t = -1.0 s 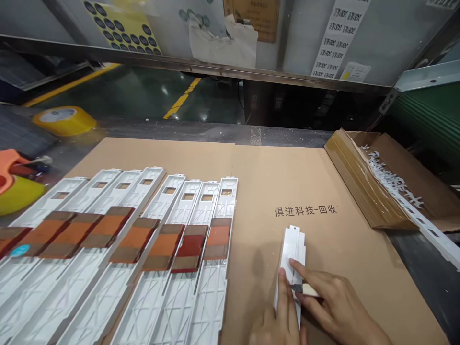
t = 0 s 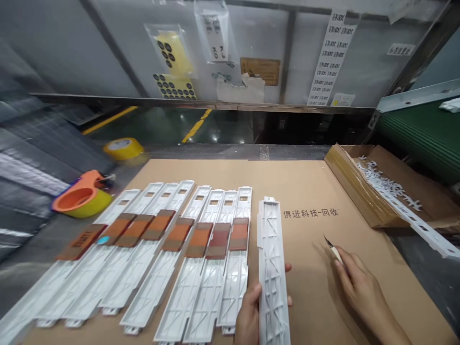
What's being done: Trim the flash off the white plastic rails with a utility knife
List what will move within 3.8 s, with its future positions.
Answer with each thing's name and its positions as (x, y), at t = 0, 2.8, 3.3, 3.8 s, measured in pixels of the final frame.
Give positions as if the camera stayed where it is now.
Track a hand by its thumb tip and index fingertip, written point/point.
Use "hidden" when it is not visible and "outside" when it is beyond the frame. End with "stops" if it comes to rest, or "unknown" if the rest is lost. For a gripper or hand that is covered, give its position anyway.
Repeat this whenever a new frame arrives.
white ribbed plastic rail: (272, 276) (149, 277) (171, 268) (168, 278)
orange taped weight block: (199, 240) (197, 248) (200, 245) (191, 218)
left hand: (262, 280)/(283, 267) (133, 276)/(167, 268) (161, 268)/(188, 271) (150, 269)/(190, 261)
right hand: (339, 262)/(333, 250) (180, 244)/(189, 227) (200, 259)/(200, 234) (184, 236)/(180, 215)

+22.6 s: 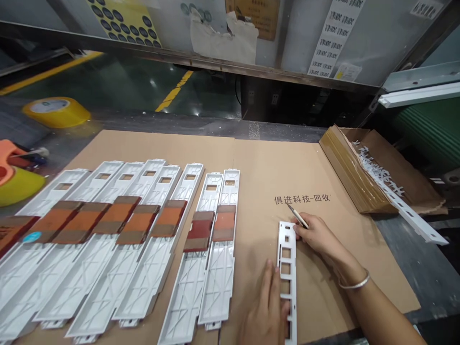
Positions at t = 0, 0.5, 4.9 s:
white rail with square holes: (287, 286) (285, 313) hidden
left hand: (282, 303)/(277, 269) (271, 299)/(276, 284) unknown
right hand: (295, 228)/(292, 229) (287, 221)/(291, 225) (397, 99)/(403, 86)

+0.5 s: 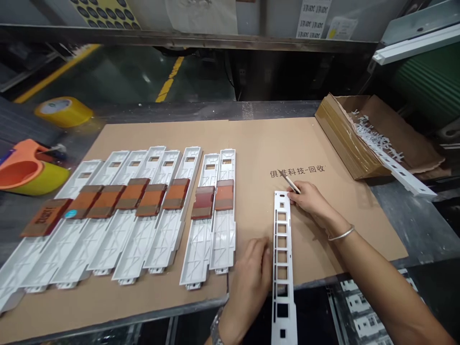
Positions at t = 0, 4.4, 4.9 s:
white plastic rail: (418, 46) (434, 42) (407, 26)
right hand: (283, 191)/(287, 195) (393, 49)/(400, 31) (363, 27)/(368, 10)

